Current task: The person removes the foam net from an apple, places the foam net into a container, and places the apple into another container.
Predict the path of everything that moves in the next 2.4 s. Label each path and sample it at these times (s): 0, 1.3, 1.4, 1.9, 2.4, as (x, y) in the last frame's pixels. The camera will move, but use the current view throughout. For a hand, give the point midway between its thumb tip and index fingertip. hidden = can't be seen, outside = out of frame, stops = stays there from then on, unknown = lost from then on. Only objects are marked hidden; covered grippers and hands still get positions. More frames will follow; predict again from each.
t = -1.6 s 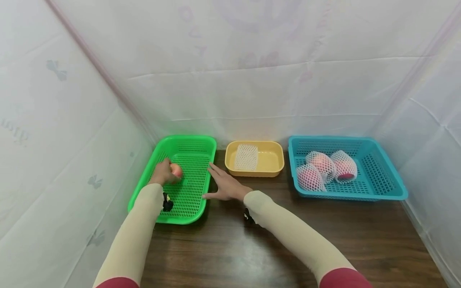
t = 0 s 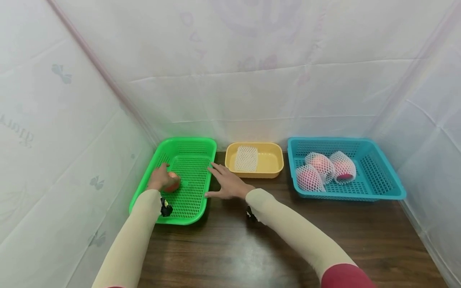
left hand: (167, 171) (196, 159) (198, 159) (208, 159) (218, 160)
right hand: (201, 181) (228, 155) (231, 153) (242, 149) (250, 148)

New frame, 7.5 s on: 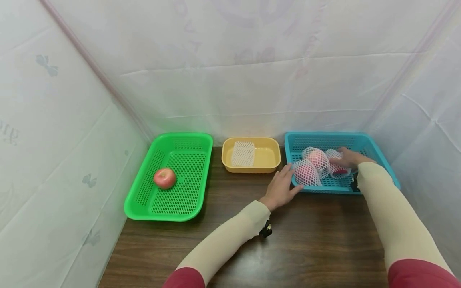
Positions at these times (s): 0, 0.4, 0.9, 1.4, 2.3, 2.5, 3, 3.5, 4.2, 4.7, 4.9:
red apple in foam net: (339, 165) (339, 165) (339, 165) (339, 165) (338, 165) (339, 165) (341, 163) (343, 161) (344, 155) (344, 151) (343, 149)
white foam net: (336, 162) (336, 162) (336, 162) (337, 162) (336, 162) (337, 161) (339, 161) (341, 159) (341, 153) (341, 149) (340, 148)
right hand: (330, 155) (329, 157) (330, 157) (330, 158) (330, 158) (330, 159) (333, 156) (338, 158) (339, 153) (339, 151) (340, 149)

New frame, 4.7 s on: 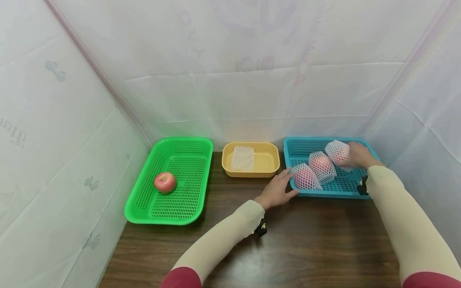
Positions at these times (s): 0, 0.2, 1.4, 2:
red apple in foam net: (341, 155) (341, 153) (329, 150) (321, 150)
white foam net: (339, 153) (338, 152) (327, 149) (319, 149)
left hand: (291, 182) (291, 182) (282, 173) (272, 171)
right hand: (337, 155) (338, 153) (325, 151) (318, 150)

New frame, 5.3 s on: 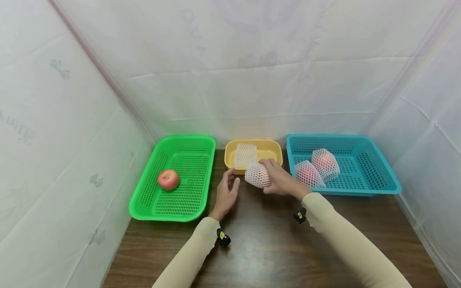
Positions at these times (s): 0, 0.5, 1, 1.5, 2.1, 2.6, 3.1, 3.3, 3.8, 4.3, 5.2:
red apple in foam net: (259, 176) (255, 181) (252, 186) (250, 189) (250, 189) (250, 187) (250, 185) (251, 184) (253, 183) (257, 183) (261, 184)
white foam net: (257, 175) (253, 181) (250, 186) (248, 189) (249, 189) (248, 187) (249, 185) (250, 184) (251, 183) (254, 183) (259, 184)
left hand: (232, 173) (229, 175) (228, 177) (227, 177) (227, 178) (227, 178) (228, 178) (228, 179) (227, 178) (230, 179) (242, 181)
right hand: (255, 176) (251, 181) (247, 186) (246, 189) (246, 189) (246, 188) (247, 186) (248, 186) (251, 185) (255, 186) (261, 187)

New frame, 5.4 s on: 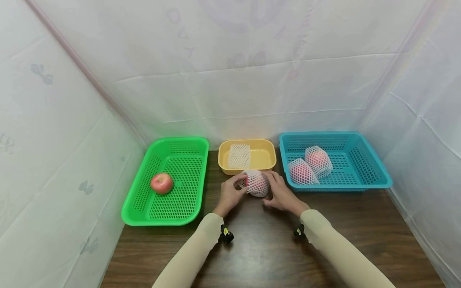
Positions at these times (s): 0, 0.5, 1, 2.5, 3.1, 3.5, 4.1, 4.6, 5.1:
red apple in foam net: (256, 183) (260, 184) (261, 184) (260, 184) (256, 186) (251, 187) (247, 188) (243, 189) (235, 190)
white foam net: (256, 183) (261, 184) (263, 184) (261, 184) (257, 186) (254, 187) (251, 188) (248, 188) (245, 186)
left hand: (242, 182) (250, 184) (252, 186) (250, 187) (243, 186) (242, 190) (240, 189) (236, 189) (230, 191)

